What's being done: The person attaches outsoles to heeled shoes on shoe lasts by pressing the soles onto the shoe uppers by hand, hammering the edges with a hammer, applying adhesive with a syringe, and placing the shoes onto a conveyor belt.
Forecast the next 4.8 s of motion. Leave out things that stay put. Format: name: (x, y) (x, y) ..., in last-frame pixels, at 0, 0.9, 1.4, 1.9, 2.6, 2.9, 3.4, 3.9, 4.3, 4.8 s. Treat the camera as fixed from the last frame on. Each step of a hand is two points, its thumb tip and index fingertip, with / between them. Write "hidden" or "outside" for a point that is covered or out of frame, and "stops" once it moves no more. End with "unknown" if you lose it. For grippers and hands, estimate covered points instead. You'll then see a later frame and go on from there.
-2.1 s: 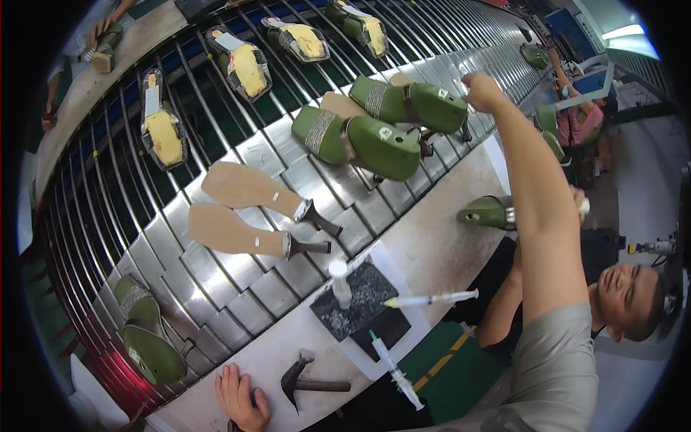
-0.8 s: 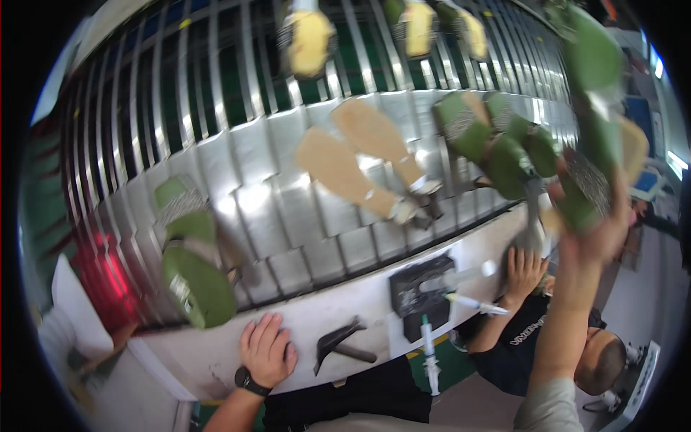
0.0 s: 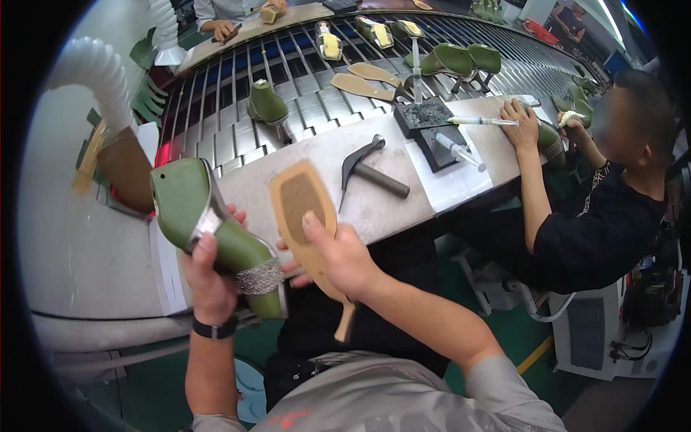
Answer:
green shoe last with rhinestone-strap upper: (219, 235) (216, 249) (166, 253) (177, 245) (217, 223) (213, 222) (201, 230) (221, 200) (203, 216) (215, 215)
tan outsole with black heel: (313, 238) (265, 193) (270, 185) (265, 192) (344, 276) (357, 265) (261, 163) (247, 132) (300, 235) (284, 232)
left hand: (200, 233)/(218, 203) (250, 301)/(246, 282) (113, 237)/(118, 204) (126, 211)/(133, 177) (181, 178)/(195, 142) (185, 178)/(201, 138) (191, 195)/(210, 149) (194, 146)/(211, 122) (166, 163)/(210, 136) (165, 175)/(224, 138)
right hand: (307, 209)/(284, 227) (263, 223)/(287, 238) (259, 223)/(282, 233) (271, 230)/(282, 225) (346, 294)/(338, 288) (336, 291)/(329, 281) (245, 176)/(241, 165) (231, 138)/(224, 129) (287, 241)/(280, 235) (280, 224)/(264, 215)

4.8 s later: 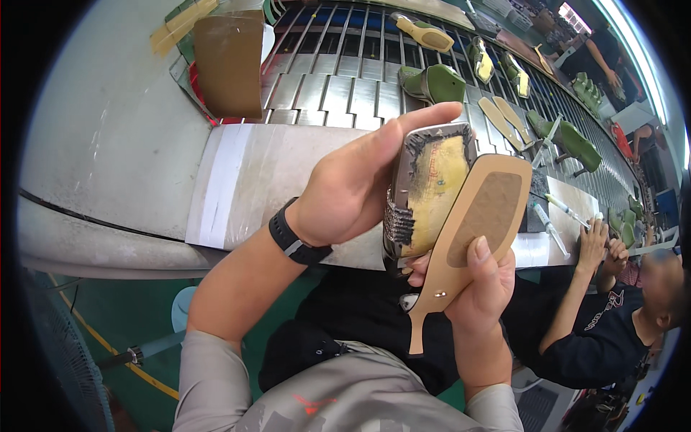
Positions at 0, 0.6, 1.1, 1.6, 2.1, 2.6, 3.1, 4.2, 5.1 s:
green shoe last with rhinestone-strap upper: (430, 197) (427, 188) (446, 204) (461, 213) (435, 212) (383, 178) (312, 233) (320, 238) (322, 233)
tan outsole with black heel: (470, 243) (468, 231) (478, 253) (493, 257) (473, 261) (458, 226) (390, 212) stops
left hand: (386, 111)/(450, 120) (397, 196)/(428, 159) (421, 235)/(433, 164) (427, 229)/(454, 176) (397, 248)/(431, 196) (387, 235)/(393, 158) (324, 265)/(322, 213) (325, 259)/(319, 221) (324, 252)/(317, 217)
right hand: (476, 237)/(446, 214) (477, 228)/(445, 207) (483, 251)/(445, 227) (501, 255)/(465, 223) (472, 264)/(442, 235) (468, 207)/(434, 197) (379, 210)/(370, 178) (354, 233)/(357, 223) (354, 243)/(350, 225)

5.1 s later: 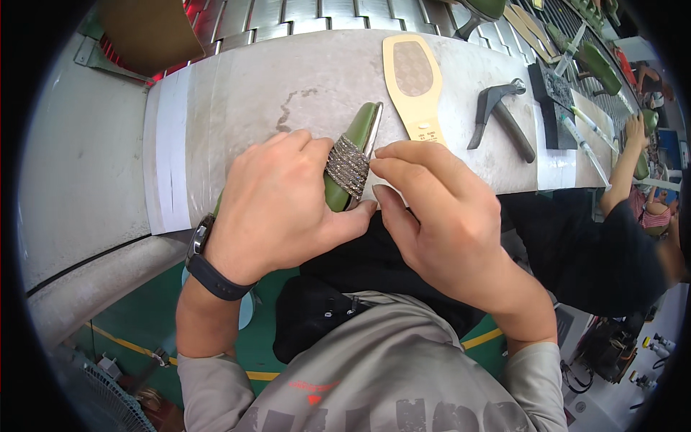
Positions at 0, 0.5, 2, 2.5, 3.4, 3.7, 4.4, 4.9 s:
green shoe last with rhinestone-strap upper: (337, 173) (358, 201) (382, 304) (380, 304) (383, 304) (384, 304) (379, 217) (274, 61)
left hand: (344, 199)/(325, 153) (371, 245)/(351, 196) (386, 325)/(373, 305) (388, 330)/(369, 300) (386, 325)/(376, 298) (391, 325)/(374, 304) (399, 326)/(386, 226) (141, 119)/(242, 33)
right hand: (389, 183)/(383, 161) (406, 209)/(405, 194) (410, 308)/(419, 304) (418, 303)/(427, 296) (412, 308)/(423, 305) (414, 314)/(420, 306) (435, 296)/(471, 263) (284, 174)/(322, 60)

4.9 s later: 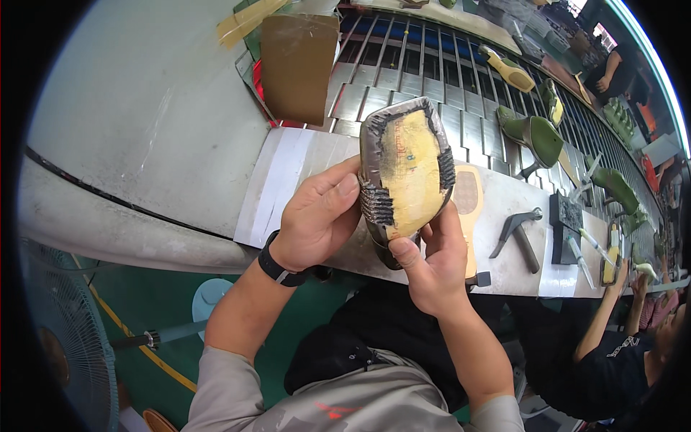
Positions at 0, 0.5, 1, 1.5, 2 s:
green shoe last with rhinestone-strap upper: (406, 175) (400, 175) (401, 174) (375, 175) (377, 180)
tan outsole with black heel: (469, 216) (469, 216) (469, 216) (469, 216) (467, 239)
left hand: (344, 173)/(389, 146) (364, 183)/(388, 156) (360, 170)/(390, 149) (384, 132)/(390, 117) (341, 93)/(385, 80)
right hand: (389, 238)/(422, 179) (380, 238)/(416, 182) (377, 237)/(410, 188) (383, 237)/(412, 182) (460, 295)/(466, 282)

